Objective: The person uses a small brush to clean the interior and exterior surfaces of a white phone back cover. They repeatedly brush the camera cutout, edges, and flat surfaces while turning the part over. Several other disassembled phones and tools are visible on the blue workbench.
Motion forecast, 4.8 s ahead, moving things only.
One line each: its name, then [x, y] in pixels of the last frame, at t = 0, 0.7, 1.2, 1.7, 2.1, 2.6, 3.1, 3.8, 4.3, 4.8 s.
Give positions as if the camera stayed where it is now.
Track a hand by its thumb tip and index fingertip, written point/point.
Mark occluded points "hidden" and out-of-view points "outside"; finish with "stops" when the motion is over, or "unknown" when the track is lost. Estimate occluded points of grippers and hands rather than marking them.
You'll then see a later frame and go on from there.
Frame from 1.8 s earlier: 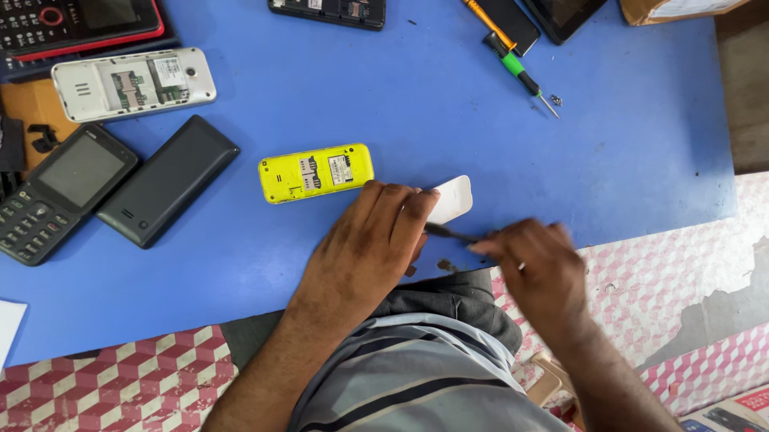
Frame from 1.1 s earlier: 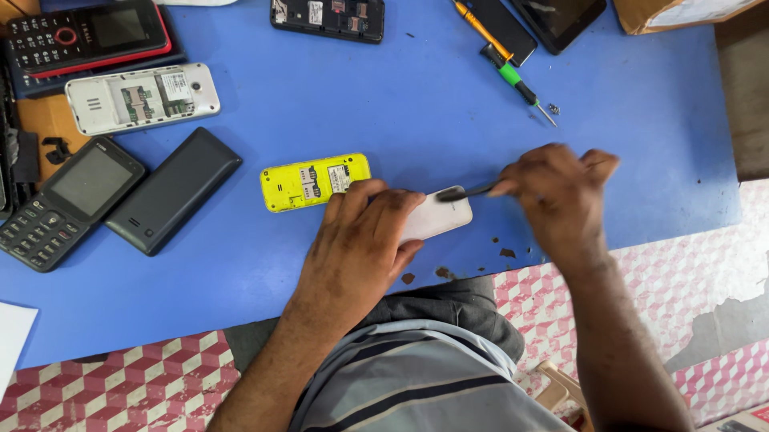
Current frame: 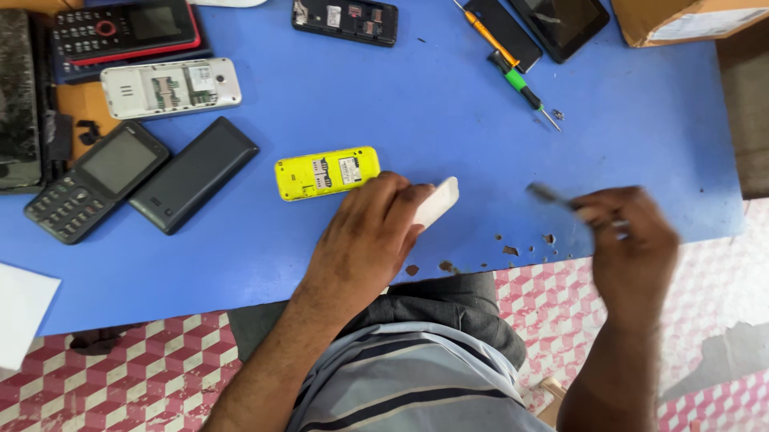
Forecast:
white phone back cover: [428, 210] [440, 202] [416, 180] [412, 181] [421, 186] [419, 186] [425, 189] [427, 203] stops
black and white toothbrush: [594, 215] [507, 217] [487, 212] [490, 210] [460, 226] [487, 198] [503, 188] [515, 205] stops
left hand: [420, 232]/[426, 189] [440, 206]/[437, 169] [378, 177]/[393, 155] [390, 191]/[384, 178] [374, 190]/[389, 186] [366, 182]/[405, 164] [374, 185]/[416, 166] [400, 201]/[418, 175] stops
right hand: [590, 203]/[586, 199] [496, 219]/[507, 206] [483, 208]/[486, 208] [505, 220]/[483, 207] [475, 228]/[458, 224] [486, 201]/[475, 201] [501, 193]/[489, 194] [506, 199]/[514, 197] [513, 193]/[521, 193] [525, 195]/[516, 205]

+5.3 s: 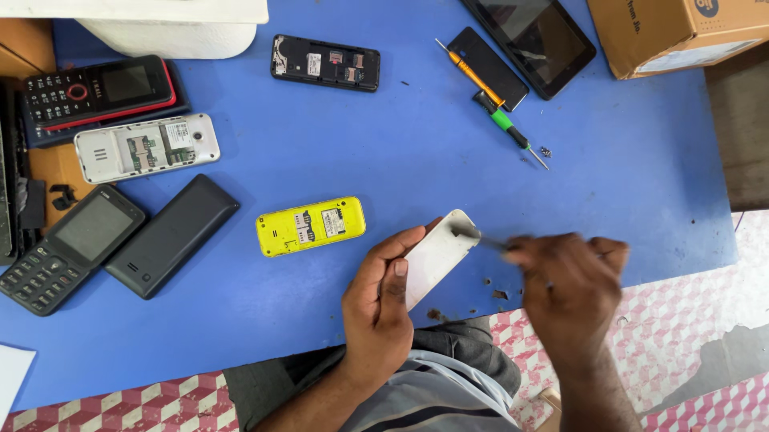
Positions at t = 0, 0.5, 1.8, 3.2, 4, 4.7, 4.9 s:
white phone back cover: [434, 260] [442, 260] [456, 258] [429, 269] [440, 271] stops
black and white toothbrush: [523, 251] [575, 233] [558, 240] [528, 265] [553, 253] [531, 245] [538, 237]
left hand: [398, 260]/[416, 236] [396, 257]/[416, 243] [423, 248]/[458, 251] [427, 298]/[428, 273] stops
right hand: [521, 253]/[508, 262] [571, 230]/[577, 223] [503, 245]/[494, 228] [540, 276]/[503, 257] [543, 248]/[512, 249] [520, 236]/[499, 243] [522, 239]/[503, 245]

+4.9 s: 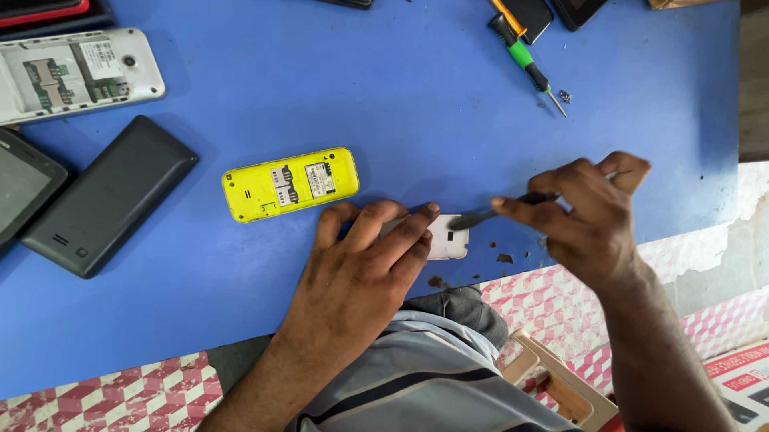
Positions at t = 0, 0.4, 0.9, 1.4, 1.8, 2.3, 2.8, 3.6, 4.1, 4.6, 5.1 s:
black and white toothbrush: [537, 198] [539, 187] [536, 194] [547, 204] [554, 199] [558, 228] [564, 231] [543, 235] [547, 227] [556, 223] [563, 248]
left hand: [411, 264]/[415, 241] [410, 264]/[416, 241] [412, 266]/[418, 242] [410, 267]/[418, 242] [413, 268]/[419, 244] [413, 266]/[417, 243] [417, 265]/[421, 242] [417, 267]/[419, 239] [426, 272]/[419, 241] stops
right hand: [518, 200]/[498, 206] [514, 195]/[494, 202] [514, 195]/[498, 204] [525, 202]/[505, 209] [542, 195]/[521, 199] [551, 224]/[515, 212] [559, 244]/[517, 219] [538, 240]/[502, 221] [551, 236]/[511, 218] [547, 237]/[510, 220] [565, 251]/[520, 236]

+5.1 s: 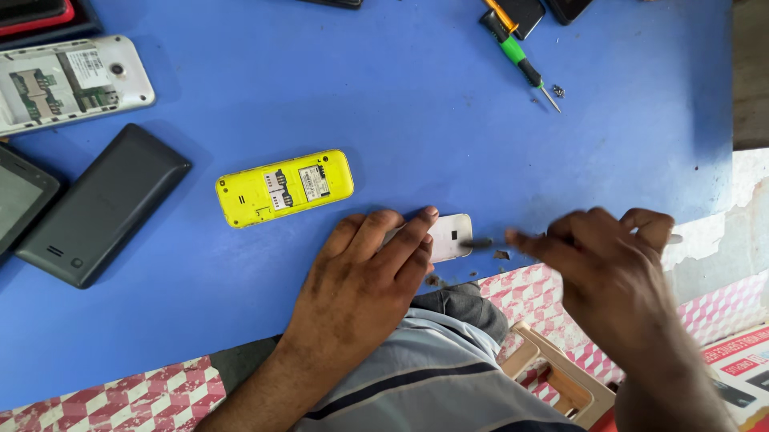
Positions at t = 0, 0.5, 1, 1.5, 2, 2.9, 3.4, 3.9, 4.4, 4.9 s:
black and white toothbrush: [559, 241] [523, 237] [533, 237] [547, 212] [540, 229] [555, 225] [547, 227] [550, 205] [546, 177] [537, 170]
left hand: [426, 274]/[417, 244] [427, 265]/[430, 202] [428, 266]/[429, 196] [430, 264]/[431, 200] [429, 265]/[428, 204] stops
right hand: [561, 245]/[516, 231] [523, 246]/[480, 234] [528, 242]/[486, 234] [539, 222]/[504, 216] [539, 230]/[504, 225] [558, 230]/[519, 219] [550, 236]/[515, 221] [542, 206]/[507, 201] [533, 177]/[509, 183] [531, 183]/[500, 181]

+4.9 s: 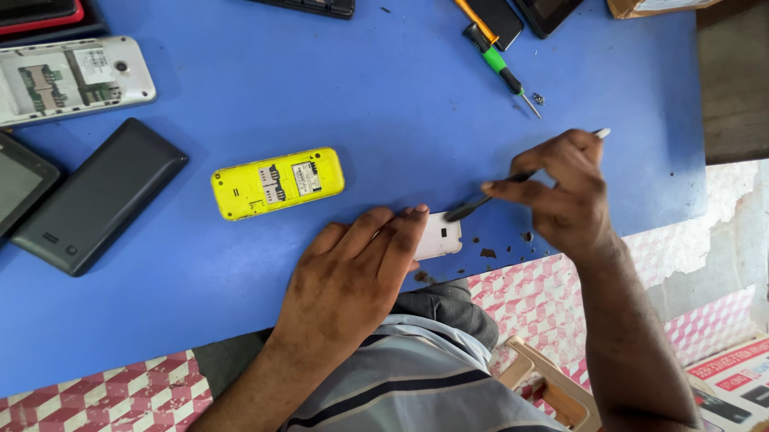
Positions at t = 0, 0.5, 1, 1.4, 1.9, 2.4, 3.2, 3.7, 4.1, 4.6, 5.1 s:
white phone back cover: [418, 239] [423, 245] [434, 255] [440, 251] [439, 256] [436, 251] [440, 241] [440, 237] stops
black and white toothbrush: [523, 176] [523, 186] [545, 180] [569, 181] [499, 212] [481, 206] [554, 211] [579, 227] [564, 264] [549, 277] [520, 259]
left hand: [414, 266]/[415, 210] [422, 270]/[426, 205] [427, 282]/[433, 209] [427, 278]/[432, 202] [424, 277]/[427, 199] [422, 272]/[426, 201] [424, 267]/[430, 182] [429, 262]/[428, 196] [426, 264]/[427, 200] stops
right hand: [518, 189]/[487, 187] [535, 192]/[497, 194] [531, 197]/[496, 204] [563, 178]/[530, 182] [476, 219]/[455, 212] [480, 217]/[443, 210] [548, 205]/[516, 200] [560, 226]/[526, 211] [561, 270]/[535, 235] [538, 273]/[522, 248] [516, 258]/[503, 230]

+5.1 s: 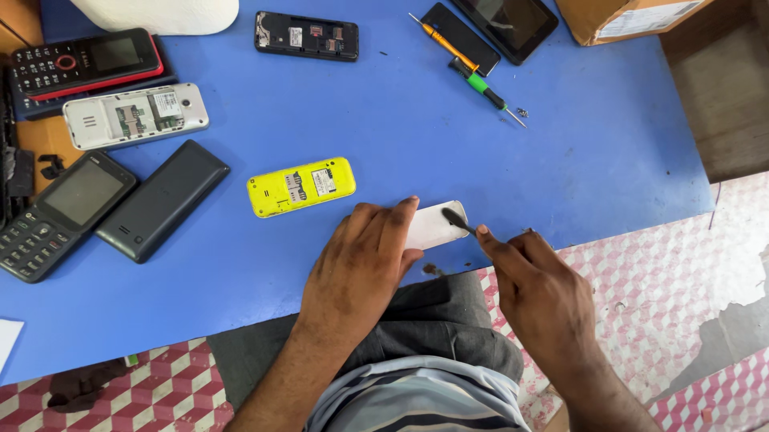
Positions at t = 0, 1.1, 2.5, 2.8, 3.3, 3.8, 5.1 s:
white phone back cover: [425, 228] [433, 228] [421, 222] [424, 222] [422, 214] [427, 222] [405, 246]
black and white toothbrush: [502, 251] [481, 263] [491, 242] [508, 232] [492, 235] [506, 240] [463, 322]
left hand: [419, 259]/[408, 202] [445, 261]/[410, 212] [420, 269]/[389, 215] [416, 263]/[393, 216] [413, 260]/[409, 224] [411, 267]/[414, 231] [383, 243]/[385, 176]
right hand: [499, 251]/[484, 227] [479, 257]/[457, 236] [492, 255]/[459, 237] [513, 248]/[471, 232] [498, 239]/[466, 238] [502, 237]/[477, 227] [451, 321]/[440, 290]

